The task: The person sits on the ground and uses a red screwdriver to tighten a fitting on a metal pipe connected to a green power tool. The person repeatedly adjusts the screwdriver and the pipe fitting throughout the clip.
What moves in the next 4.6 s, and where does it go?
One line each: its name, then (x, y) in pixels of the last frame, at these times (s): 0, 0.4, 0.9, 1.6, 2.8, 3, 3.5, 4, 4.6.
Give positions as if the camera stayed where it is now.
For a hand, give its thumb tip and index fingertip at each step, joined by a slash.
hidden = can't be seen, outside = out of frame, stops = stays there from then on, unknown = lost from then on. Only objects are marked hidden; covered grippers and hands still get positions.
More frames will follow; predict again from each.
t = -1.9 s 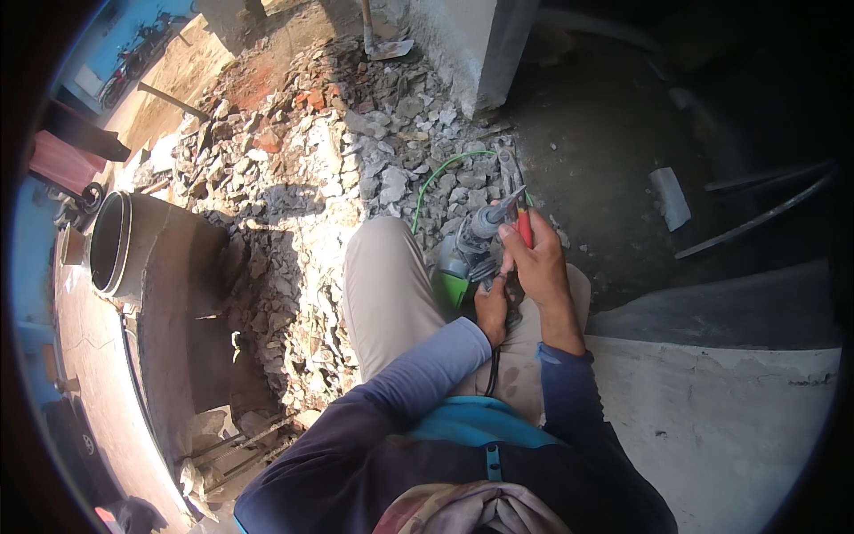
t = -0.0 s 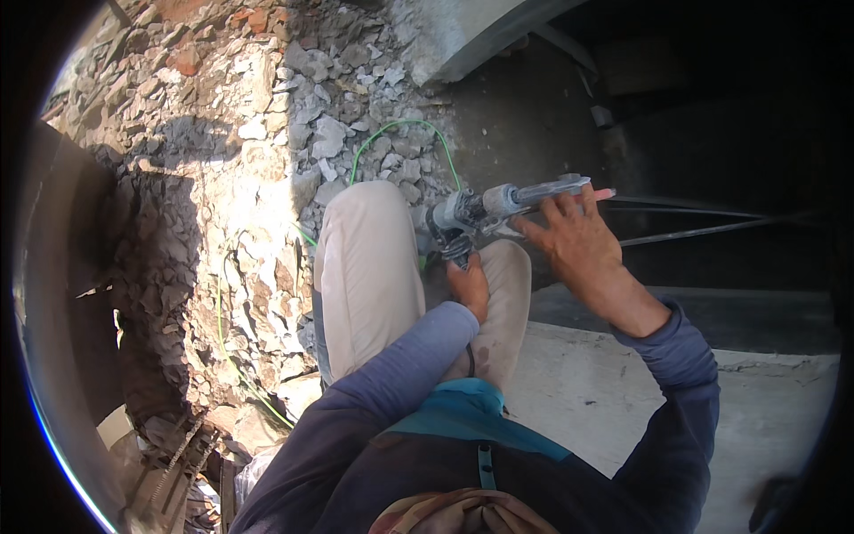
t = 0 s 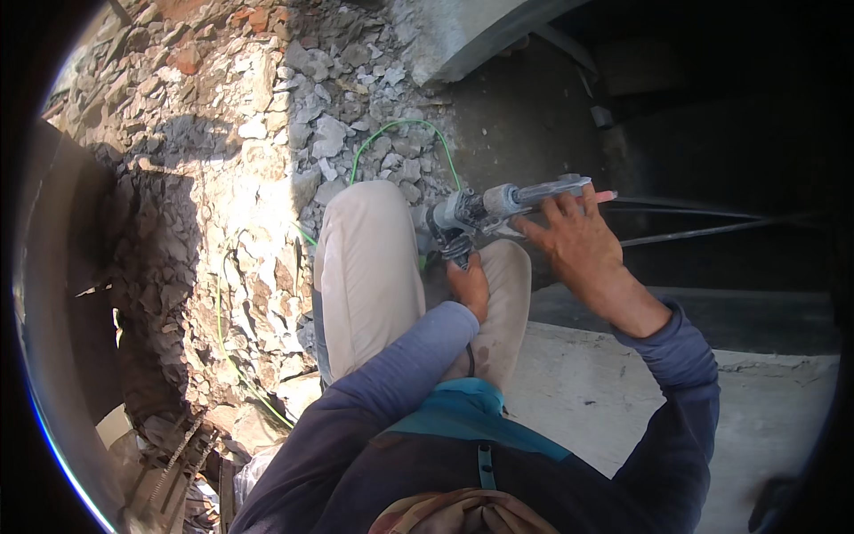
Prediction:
left hand: (473, 255)/(465, 249) (473, 250)/(464, 246) (478, 253)/(457, 250) (516, 219)/(537, 215) (514, 219)/(539, 215) (512, 219)/(538, 214) (510, 218)/(535, 212) (504, 219)/(530, 210) (504, 219)/(537, 221)
right hand: (553, 243)/(520, 215) (553, 240)/(522, 210) (560, 252)/(526, 215) (553, 251)/(525, 209) (611, 212)/(599, 192) (613, 213)/(599, 195) (604, 211)/(597, 193) (594, 308)/(592, 201) (575, 257)/(603, 217)

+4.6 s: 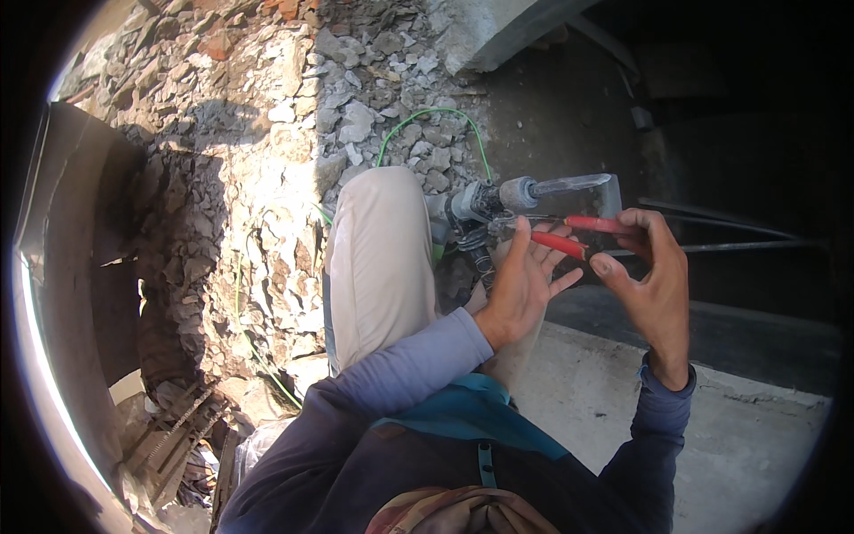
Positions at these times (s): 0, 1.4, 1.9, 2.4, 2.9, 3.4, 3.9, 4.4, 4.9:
red-handled pliers: (555, 231) (561, 269) (555, 242) (555, 234) (559, 236) (554, 238) (550, 242) (545, 248) (562, 248)
left hand: (519, 216)/(557, 221) (543, 262)/(556, 270) (530, 234)/(553, 243) (529, 226)/(548, 232) (548, 211)/(570, 210) (536, 207)/(568, 215) (530, 201)/(553, 222) (531, 211)/(547, 231) (575, 256)/(594, 224)
right hand: (587, 260)/(625, 220) (604, 268)/(606, 268) (596, 227)/(593, 225) (595, 218)/(594, 222) (590, 262)/(594, 219) (577, 262)/(588, 236) (573, 281)/(594, 241) (561, 277)/(593, 237) (626, 248)/(611, 224)

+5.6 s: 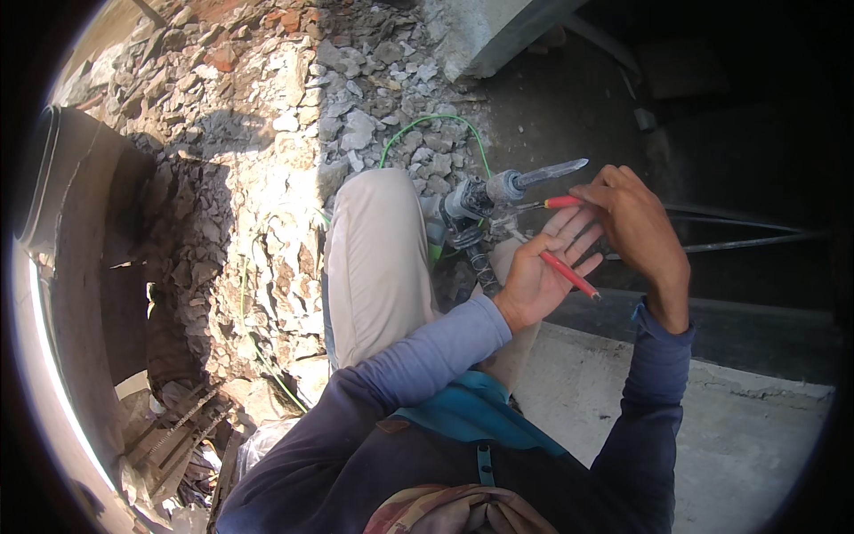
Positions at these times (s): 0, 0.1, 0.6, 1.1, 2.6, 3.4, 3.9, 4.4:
red-handled pliers: (546, 228) (546, 227) (547, 213) (544, 215) (550, 236) (556, 228) (552, 234) (549, 251)
right hand: (605, 208)/(582, 191) (603, 204)/(581, 187) (599, 200)/(576, 180) (594, 265)/(588, 196) (616, 226)/(607, 211) (585, 259)/(600, 200) (585, 250)/(590, 227) (572, 278)/(590, 249)

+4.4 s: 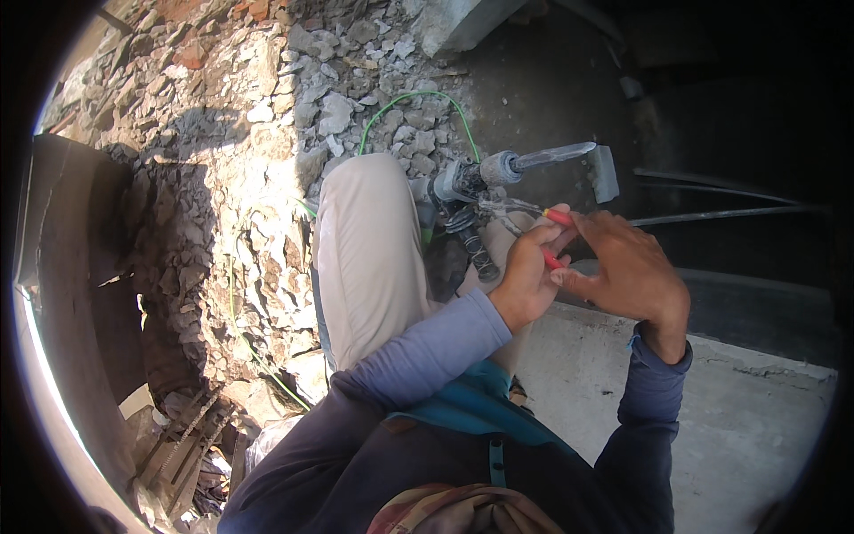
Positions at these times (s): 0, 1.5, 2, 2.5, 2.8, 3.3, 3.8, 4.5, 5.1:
red-handled pliers: (544, 231) (553, 202) (549, 218) (566, 245) (559, 228) (555, 216) (560, 209) (560, 212) (561, 239)
left hand: (553, 224)/(566, 206) (547, 177)/(582, 169) (551, 198)/(578, 198) (567, 215)/(598, 217) (553, 205)/(587, 204) (551, 197)/(584, 192) (552, 185)/(582, 177) (558, 195)/(589, 190) (559, 213)/(589, 219)
right hand: (571, 260)/(588, 228) (578, 213)/(586, 164) (579, 238)/(589, 215) (587, 264)/(591, 242) (597, 216)/(596, 213) (588, 195)/(588, 192) (593, 199)/(595, 181) (584, 224)/(590, 188) (571, 273)/(588, 227)

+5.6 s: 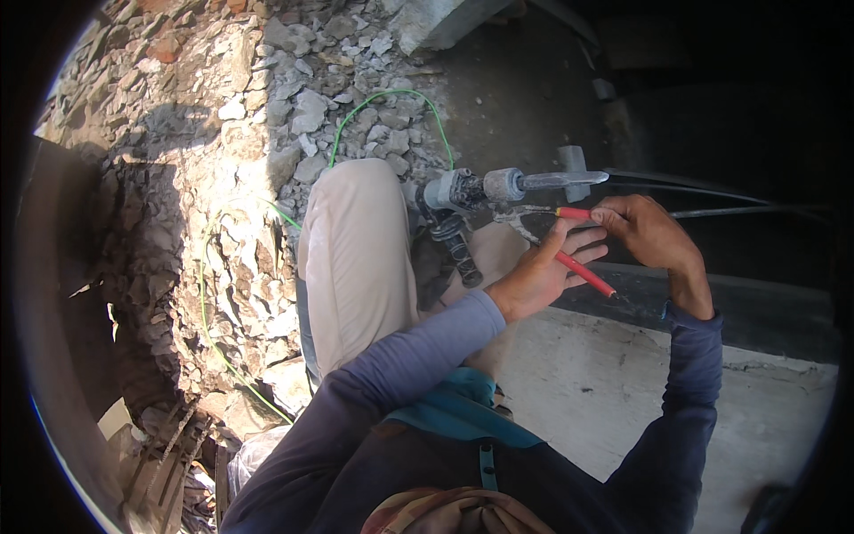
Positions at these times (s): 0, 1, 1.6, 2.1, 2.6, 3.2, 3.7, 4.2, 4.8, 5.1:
red-handled pliers: (555, 232) (545, 226) (542, 221) (542, 213) (546, 218) (546, 236) (549, 238) (553, 223) (547, 229) (546, 234)
left hand: (555, 214)/(588, 213) (541, 210)/(574, 199) (541, 201)/(562, 186) (535, 191)/(570, 183) (546, 200)/(569, 189) (543, 210)/(555, 210) (543, 208)/(553, 200) (545, 199)/(559, 194) (537, 204)/(559, 204) (539, 210)/(560, 213)
right hand: (596, 214)/(595, 218) (580, 196)/(582, 200) (580, 191)/(581, 196) (579, 247)/(596, 189) (574, 239)/(578, 190) (573, 268)/(578, 222) (573, 245)/(581, 221) (587, 207)/(585, 200) (579, 260)/(578, 211) (576, 269)/(579, 224)

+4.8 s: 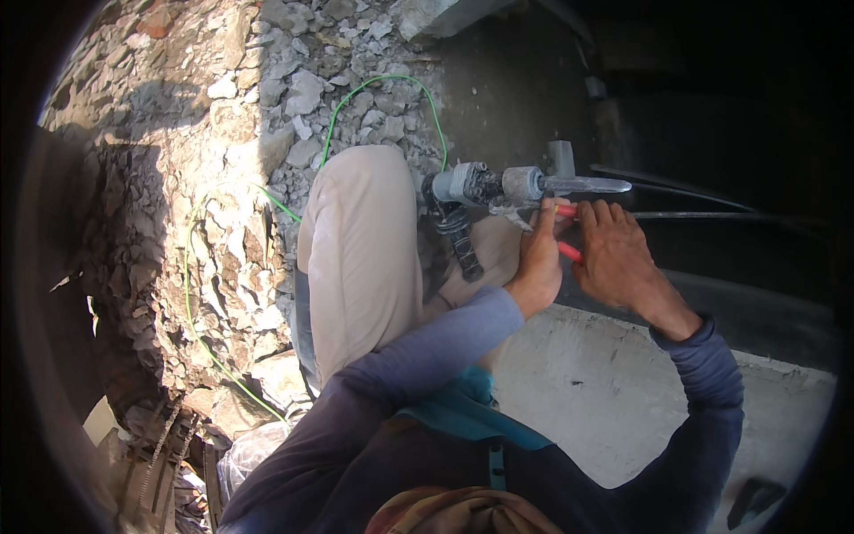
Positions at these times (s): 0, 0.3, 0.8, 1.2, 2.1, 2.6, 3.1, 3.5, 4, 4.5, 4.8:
left hand: (545, 201)/(565, 203) (546, 208)/(565, 212) (550, 208)/(564, 209) (554, 201)/(569, 199) (549, 196)/(569, 196) (547, 195)/(564, 195) (562, 194)/(573, 179) (563, 195)/(576, 181) (568, 202)/(579, 182) (553, 191)/(571, 184) (552, 191)/(569, 190)
right hand: (584, 259)/(586, 212) (581, 268)/(585, 225) (574, 253)/(582, 227) (594, 213)/(589, 209) (588, 253)/(590, 191) (586, 257)/(586, 198) (600, 238)/(591, 185) (601, 233)/(586, 187) (596, 234)/(591, 182) (593, 239)/(593, 193) (588, 245)/(589, 198)

